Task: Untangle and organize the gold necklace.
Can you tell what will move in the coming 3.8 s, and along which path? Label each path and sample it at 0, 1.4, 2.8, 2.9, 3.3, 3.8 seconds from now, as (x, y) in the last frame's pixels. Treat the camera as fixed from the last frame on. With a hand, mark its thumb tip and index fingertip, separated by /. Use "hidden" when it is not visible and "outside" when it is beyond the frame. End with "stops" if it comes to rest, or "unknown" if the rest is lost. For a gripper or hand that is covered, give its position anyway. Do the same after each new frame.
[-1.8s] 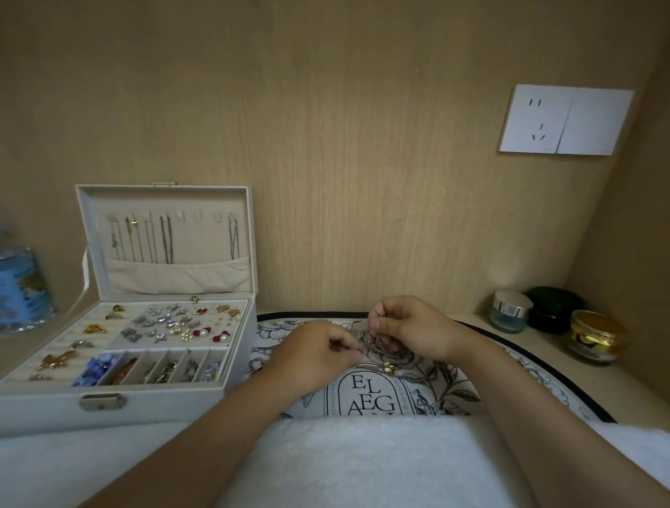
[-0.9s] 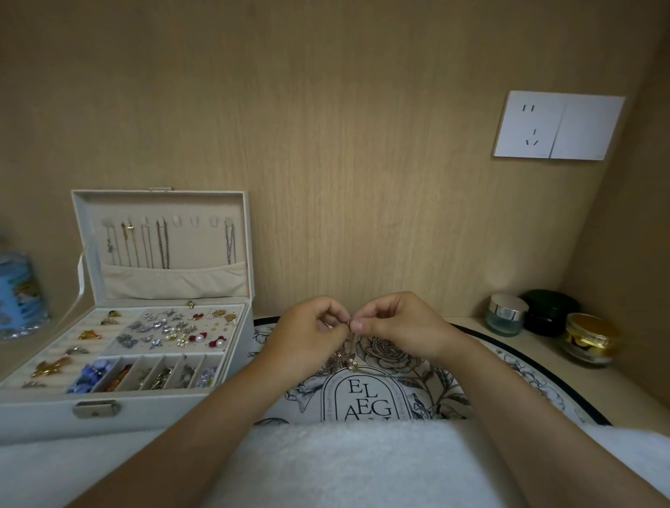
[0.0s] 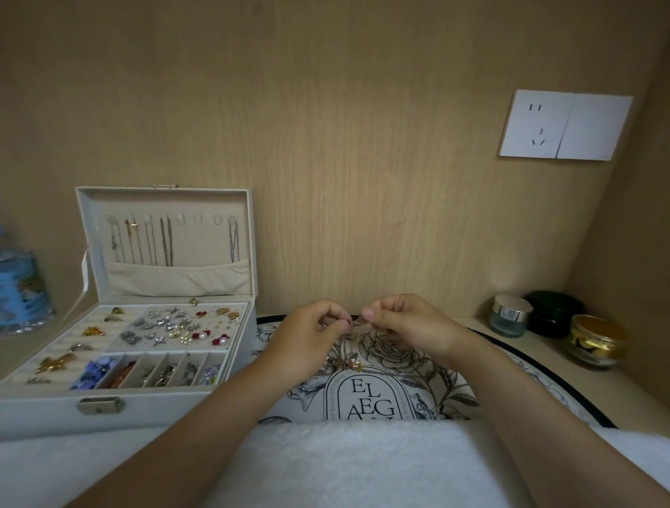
gold pendant necklace: (354, 356) (351, 358) (359, 357) (365, 347) (343, 346) (359, 348)
silver necklace with dark pendant: (339, 362) (339, 363) (338, 359) (340, 357) (326, 369) (330, 355)
left hand: (347, 322)/(354, 322) (346, 327)/(345, 329) (338, 310)/(339, 323) (344, 316)/(344, 332) (325, 289)/(322, 305) (327, 294)/(327, 307)
right hand: (360, 313)/(359, 326) (351, 323)/(354, 330) (358, 320)/(368, 337) (361, 307)/(361, 321) (355, 328)/(384, 339) (394, 308)/(386, 301)

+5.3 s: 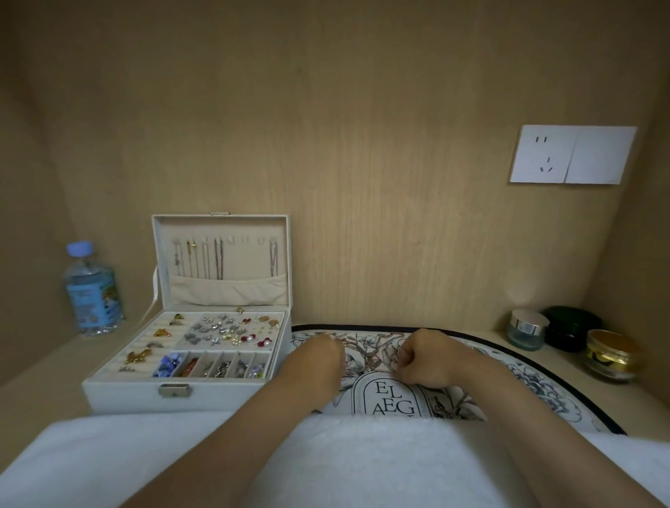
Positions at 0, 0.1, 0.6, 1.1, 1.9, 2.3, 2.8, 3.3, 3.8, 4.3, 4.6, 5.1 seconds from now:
gold pendant necklace: (372, 367) (376, 368) (388, 390) (384, 370) (390, 388) (402, 384) (406, 362) (381, 378) (365, 362) (379, 382) (385, 386) (384, 384)
silver necklace with dark pendant: hidden hidden hidden (369, 384) (371, 387) (392, 383) (396, 355) (380, 357) (360, 359) (365, 372) (369, 380) (374, 393)
left hand: (323, 366)/(333, 374) (323, 369)/(334, 372) (368, 374)/(389, 365) (362, 343)/(366, 350) (368, 350)/(343, 371) (398, 372)/(405, 367) (390, 328)/(391, 331) (361, 379)/(360, 382) (350, 333)/(361, 345) (351, 372)/(345, 374) (348, 391)/(354, 391) (381, 377)/(382, 379)
right hand: (400, 374)/(410, 382) (418, 381)/(427, 385) (412, 393)/(400, 391) (423, 357)/(414, 367) (424, 356)/(422, 369) (418, 385)/(419, 389) (430, 354)/(427, 362) (403, 373)/(392, 366) (377, 375)/(380, 378) (392, 387)/(384, 377) (394, 384)/(386, 376) (392, 384)/(389, 374)

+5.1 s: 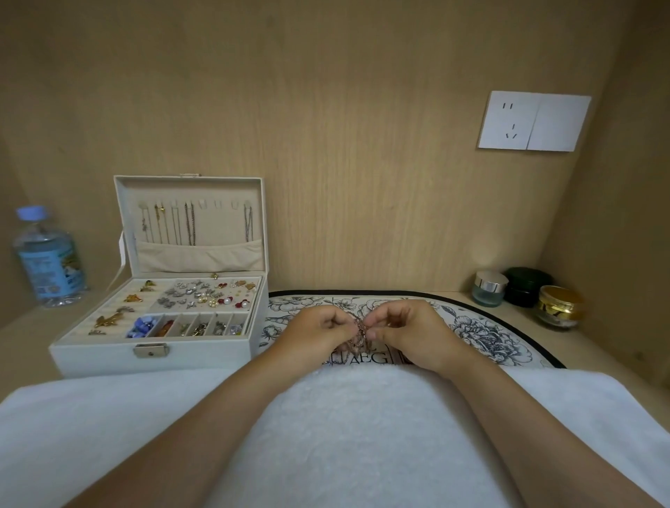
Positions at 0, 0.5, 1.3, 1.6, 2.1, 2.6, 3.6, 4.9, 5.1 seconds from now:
silver necklace with dark pendant: (351, 346) (333, 354) (348, 345) (349, 347) (343, 351) (343, 357) (329, 344) stops
left hand: (357, 330)/(358, 332) (343, 327)/(350, 329) (355, 322)/(364, 322) (357, 317)/(354, 322) (357, 321)/(360, 319) (354, 335)/(350, 335) (332, 302)/(332, 310) (328, 288)/(331, 297) (341, 282)/(348, 292)
right hand: (367, 337)/(364, 328) (363, 338)/(362, 337) (366, 302)/(372, 318) (362, 309)/(362, 316) (358, 332)/(359, 319) (352, 329)/(356, 323) (379, 314)/(372, 313) (358, 306)/(361, 316) (348, 313)/(348, 320)

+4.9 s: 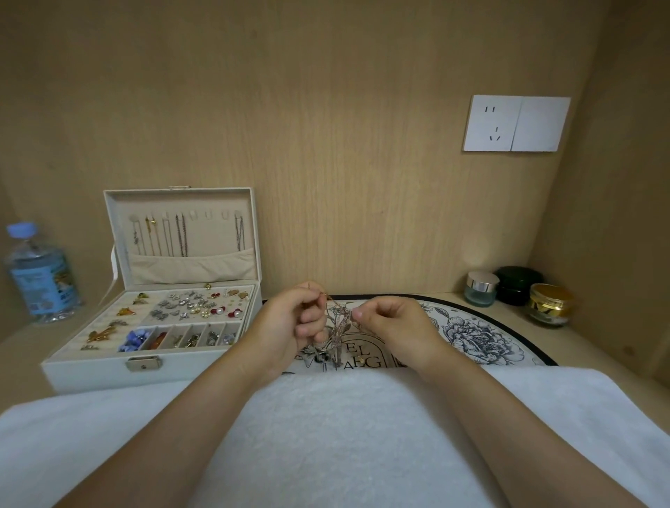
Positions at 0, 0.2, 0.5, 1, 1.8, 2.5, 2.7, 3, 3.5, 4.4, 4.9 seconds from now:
gold pendant necklace: (343, 333) (341, 344) (341, 344) (350, 344) (353, 348) (346, 381) (346, 381) (355, 344) (347, 350) (359, 353) (354, 338)
silver necklace with dark pendant: (326, 350) (323, 354) (325, 353) (323, 353) (339, 358) (349, 391) (350, 391) (325, 357) (326, 356) (331, 354) (335, 352)
left hand: (318, 294)/(321, 303) (331, 288)/(338, 298) (324, 298)/(320, 304) (326, 302)/(329, 315) (348, 341)/(351, 327) (337, 354)/(341, 348) (332, 348)/(332, 350) (300, 297)/(301, 301) (314, 309)/(320, 313) (357, 339)/(356, 346) (333, 321)/(342, 328)
right hand: (349, 311)/(352, 321) (340, 318)/(340, 326) (343, 322)/(341, 324) (362, 312)/(358, 317) (351, 310)/(354, 322) (351, 363)/(348, 359) (354, 358)/(362, 350) (377, 327)/(385, 321) (395, 330)/(399, 344) (364, 343)/(378, 356) (396, 301)/(387, 306)

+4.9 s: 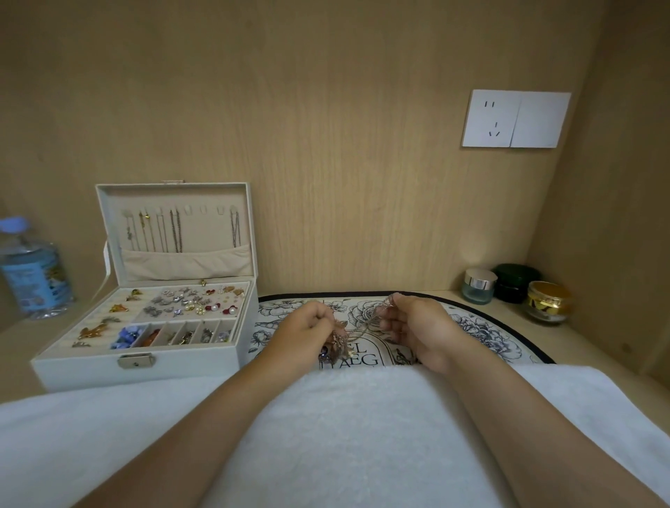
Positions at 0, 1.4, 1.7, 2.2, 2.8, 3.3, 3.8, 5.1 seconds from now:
gold pendant necklace: (351, 335) (349, 333) (361, 322) (366, 329) (363, 332) (357, 331) (354, 335) (348, 350)
silver necklace with dark pendant: (331, 350) (317, 352) (319, 352) (322, 348) (318, 357) (319, 352) (313, 365) (303, 366)
left hand: (330, 318)/(338, 325) (333, 306)/(342, 305) (340, 318)/(351, 315) (335, 324)/(342, 319) (332, 335)/(338, 323) (328, 325)/(342, 320) (335, 338)/(331, 357) (313, 311)/(319, 319)
right hand: (393, 298)/(384, 303) (357, 296)/(358, 311) (361, 305)/(379, 305) (362, 302)/(383, 299) (368, 293)/(369, 306) (372, 292)/(369, 309) (362, 319)/(361, 314) (359, 288)/(359, 317)

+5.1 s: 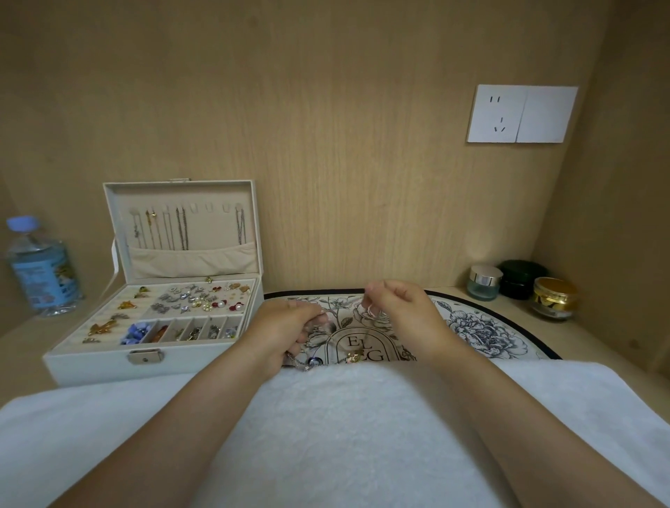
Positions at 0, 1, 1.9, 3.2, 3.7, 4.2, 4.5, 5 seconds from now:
gold pendant necklace: (354, 346) (349, 341) (343, 328) (361, 354) (377, 340) (356, 347) (326, 401) (323, 398)
silver necklace with dark pendant: (309, 361) (313, 360) (315, 354) hidden (277, 332) hidden hidden hidden
left hand: (319, 308)/(324, 315) (327, 320)/(326, 295) (320, 296)/(331, 312) (299, 314)/(309, 309) (375, 361)/(373, 359) (312, 338)/(338, 347) (344, 382)/(345, 393) (347, 353)/(348, 355)
right hand: (365, 285)/(365, 313) (407, 303)/(408, 286) (414, 311)/(414, 319) (389, 316)/(391, 322) (388, 320)/(389, 327) (387, 341)/(371, 332) (377, 351)/(355, 344) (360, 359)/(360, 359)

